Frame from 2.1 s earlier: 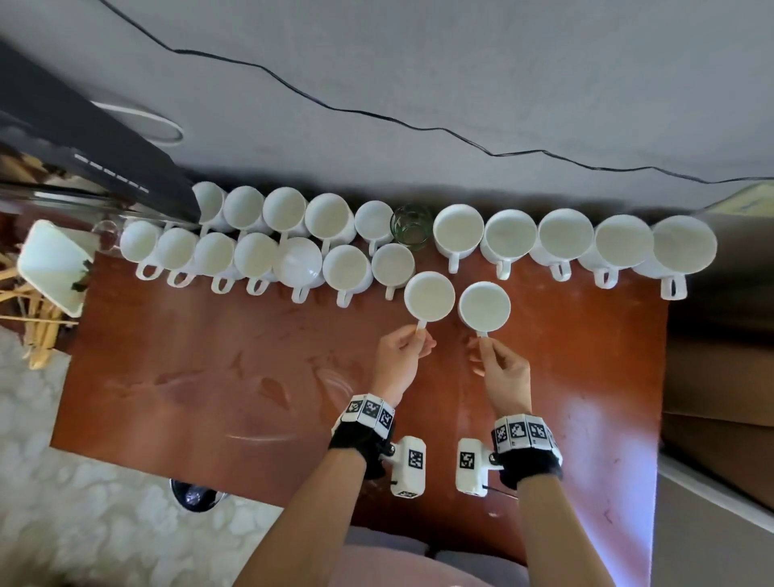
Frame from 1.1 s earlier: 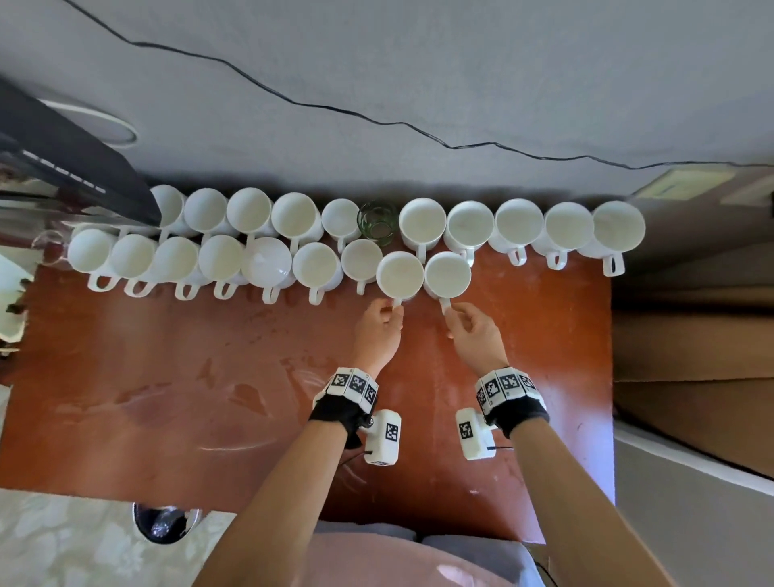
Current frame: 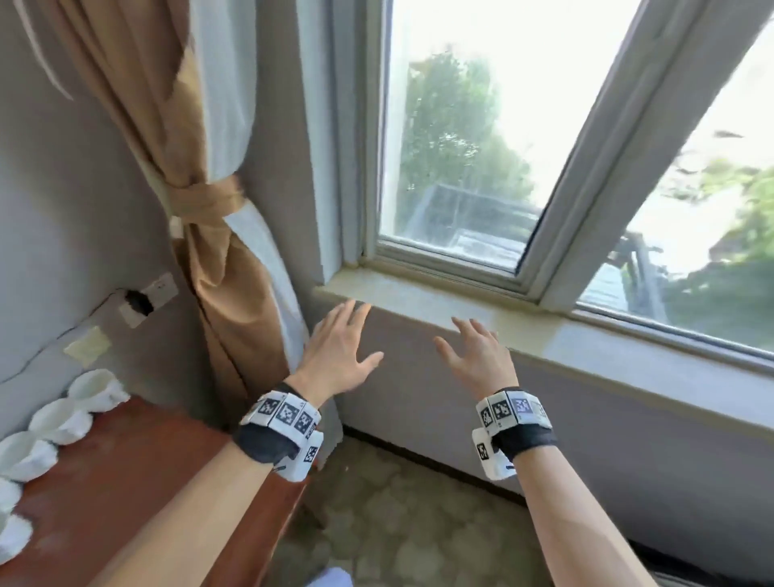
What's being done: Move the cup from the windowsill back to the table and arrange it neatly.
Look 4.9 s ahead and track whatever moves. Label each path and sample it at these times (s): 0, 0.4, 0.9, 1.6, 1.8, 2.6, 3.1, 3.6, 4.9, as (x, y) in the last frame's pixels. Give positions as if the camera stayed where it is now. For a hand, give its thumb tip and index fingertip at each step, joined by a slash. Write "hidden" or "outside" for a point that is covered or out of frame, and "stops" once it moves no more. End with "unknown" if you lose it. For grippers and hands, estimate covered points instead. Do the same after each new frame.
white mug: hidden outside outside outside outside outside outside outside (241, 356)
white mug: hidden outside outside outside outside outside outside outside (284, 313)
left hand: (394, 351)/(377, 302) (637, 387)/(641, 338) outside outside outside outside outside outside (241, 378)/(263, 394)
right hand: (448, 342)/(465, 322) (737, 418)/(771, 416) outside outside outside outside outside outside (300, 319)/(298, 345)

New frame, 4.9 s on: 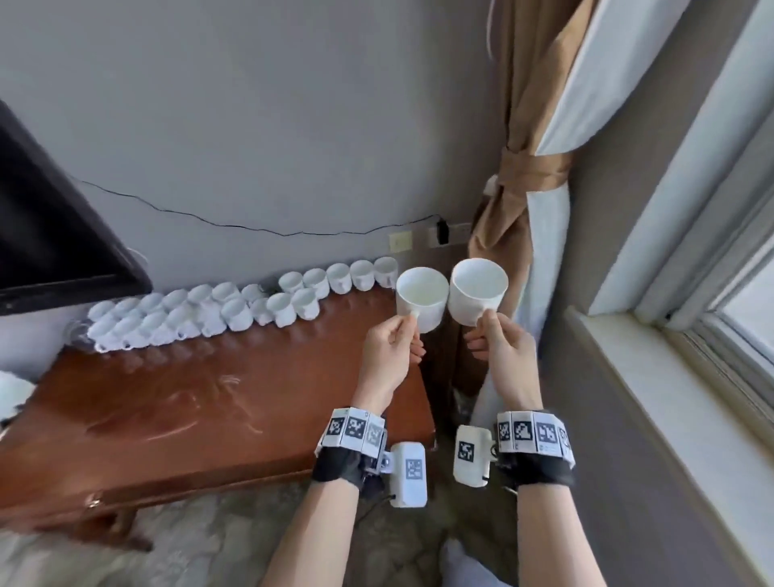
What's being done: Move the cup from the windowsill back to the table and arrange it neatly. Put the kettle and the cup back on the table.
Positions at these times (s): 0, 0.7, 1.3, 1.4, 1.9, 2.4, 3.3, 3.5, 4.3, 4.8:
white mug: (422, 298) (333, 266) (326, 289) (326, 294) (325, 295) (325, 290) (323, 293) (323, 293) hidden hidden
white mug: (478, 290) (364, 254) (352, 283) (351, 287) (350, 291) (350, 289) (348, 290) (348, 290) hidden hidden
left hand: (409, 312)/(414, 337) (331, 283)/(340, 292) (326, 305)/(332, 309) (326, 311)/(331, 314) (326, 312)/(331, 314) (322, 308)/(328, 311) (360, 304)/(355, 287) (420, 340)/(425, 309) outside unknown
right hand: (486, 305)/(467, 325) (377, 266)/(372, 281) (359, 299)/(356, 306) (358, 303)/(355, 310) (354, 308)/(350, 313) (353, 307)/(349, 309) (396, 316)/(408, 312) (453, 365)/(474, 359) outside outside

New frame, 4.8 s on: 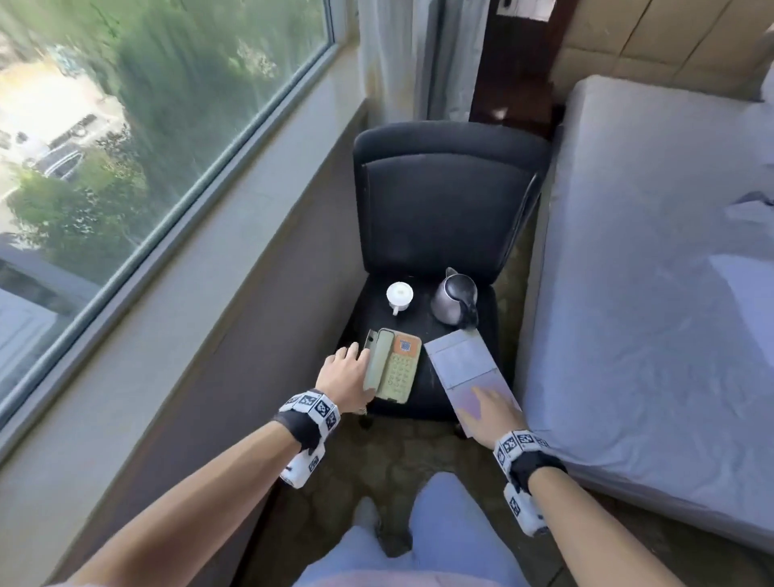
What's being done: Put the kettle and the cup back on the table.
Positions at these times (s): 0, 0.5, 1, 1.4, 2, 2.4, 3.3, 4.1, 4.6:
white lidded cup: (399, 295) (399, 295) (399, 295) (399, 296) (404, 289) (400, 285) (406, 223) (350, 214) (260, 441)
steel kettle with black lid: (455, 299) (455, 299) (455, 296) (456, 299) (454, 299) (455, 299) (455, 264) (411, 230) (322, 353)
left hand: (377, 387)/(367, 352) (407, 320)/(392, 314) (403, 297)/(390, 306) (397, 300)/(393, 310) (402, 300)/(405, 307) (397, 299)/(400, 306) (398, 236)/(404, 251) (339, 235)/(354, 248) (265, 492)/(291, 483)
right hand: (461, 405)/(475, 387) (471, 331)/(485, 326) (467, 297)/(469, 316) (466, 301)/(467, 317) (464, 302)/(468, 318) (462, 300)/(469, 318) (473, 265)/(467, 278) (442, 218)/(441, 250) (361, 345)/(375, 371)

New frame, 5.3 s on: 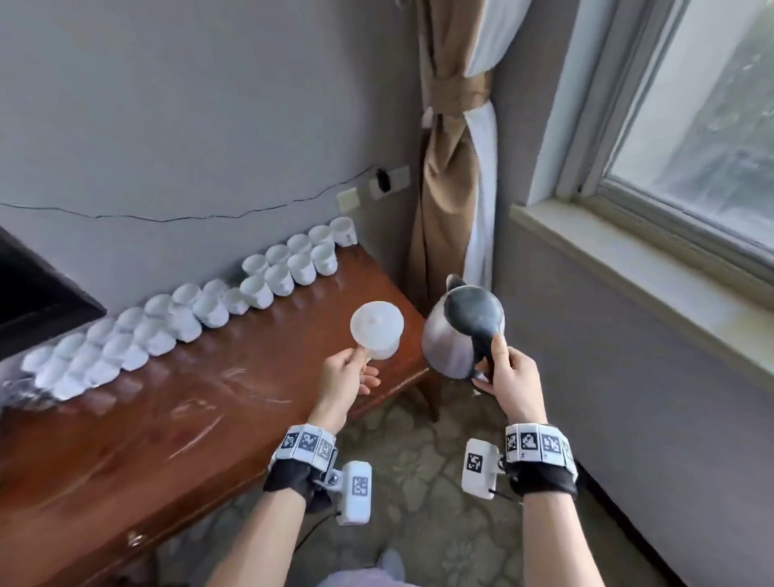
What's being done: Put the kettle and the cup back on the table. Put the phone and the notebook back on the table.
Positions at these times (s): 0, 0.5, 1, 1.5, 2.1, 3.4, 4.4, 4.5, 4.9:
white lidded cup: (377, 328) (279, 308) (332, 254) (345, 234) (339, 237) (337, 235) (337, 235) (337, 235) hidden
steel kettle with black lid: (463, 329) (359, 292) (385, 238) (390, 243) (386, 247) (351, 265) (345, 263) stops
left hand: (356, 348)/(368, 358) (278, 328)/(288, 331) (335, 272)/(341, 272) (350, 255)/(355, 252) (349, 253)/(354, 251) (340, 246)/(335, 253) (352, 266)/(348, 252) (371, 282)/(371, 263) (465, 430)/(490, 404)
right hand: (489, 331)/(474, 365) (374, 274)/(368, 300) (394, 220)/(394, 238) (402, 231)/(398, 243) (399, 235)/(395, 246) (360, 256)/(359, 267) (387, 279)/(403, 275) (408, 302)/(430, 297) (515, 535)/(558, 551)

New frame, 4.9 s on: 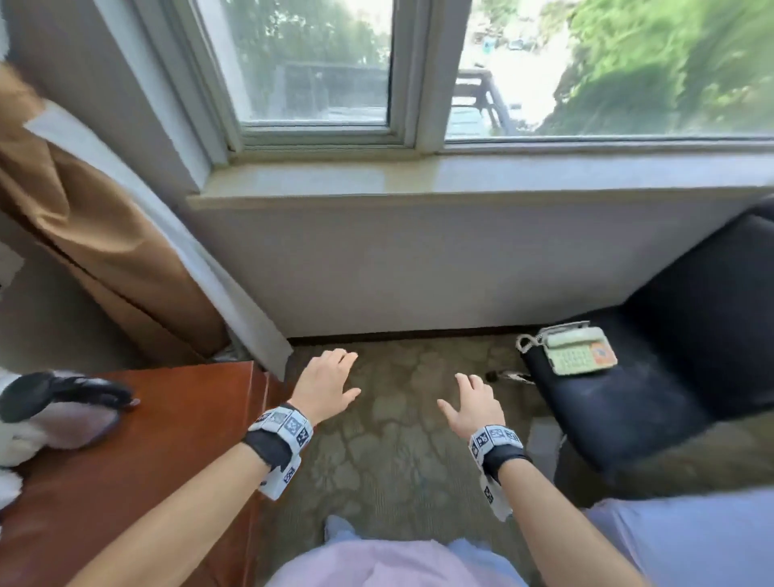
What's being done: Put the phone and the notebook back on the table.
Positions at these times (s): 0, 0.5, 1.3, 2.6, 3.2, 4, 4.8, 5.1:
pale green desk phone: (577, 349) (577, 349) (577, 349) (577, 349) (577, 349) (583, 360) (619, 371) (616, 350)
pink and white notebook: (545, 448) (545, 448) (551, 457) (685, 402) (669, 373) (668, 379) (666, 364) (678, 373)
left hand: (367, 391)/(360, 355) (516, 424)/(512, 394) (465, 433)/(469, 418) (598, 366)/(597, 347) (586, 358)/(578, 337) (596, 353)/(557, 337) (630, 381)/(604, 355) (618, 372)/(605, 339)
right hand: (449, 405)/(467, 383) (610, 517)/(631, 512) (537, 483)/(558, 492) (683, 449)/(681, 449) (664, 379)/(673, 382) (670, 385)/(673, 385) (658, 379)/(663, 377) (679, 381)/(681, 376)

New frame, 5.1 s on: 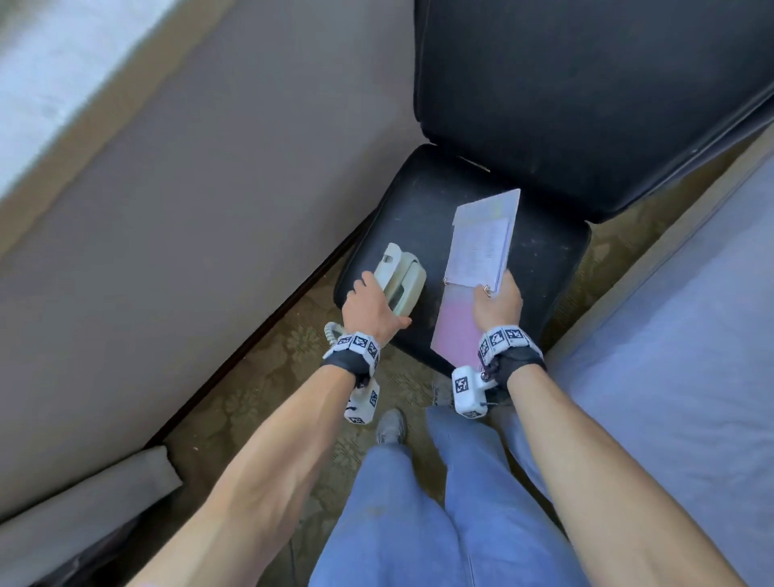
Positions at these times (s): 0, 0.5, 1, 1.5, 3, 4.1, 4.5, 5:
pale green desk phone: (397, 283) (286, 325) outside outside outside outside outside outside
pink and white notebook: (476, 274) (335, 284) outside outside outside outside outside outside
left hand: (411, 324)/(371, 285) (283, 409)/(213, 369) outside outside outside outside outside outside
right hand: (481, 290)/(483, 273) (359, 317)/(349, 291) outside outside outside outside outside outside

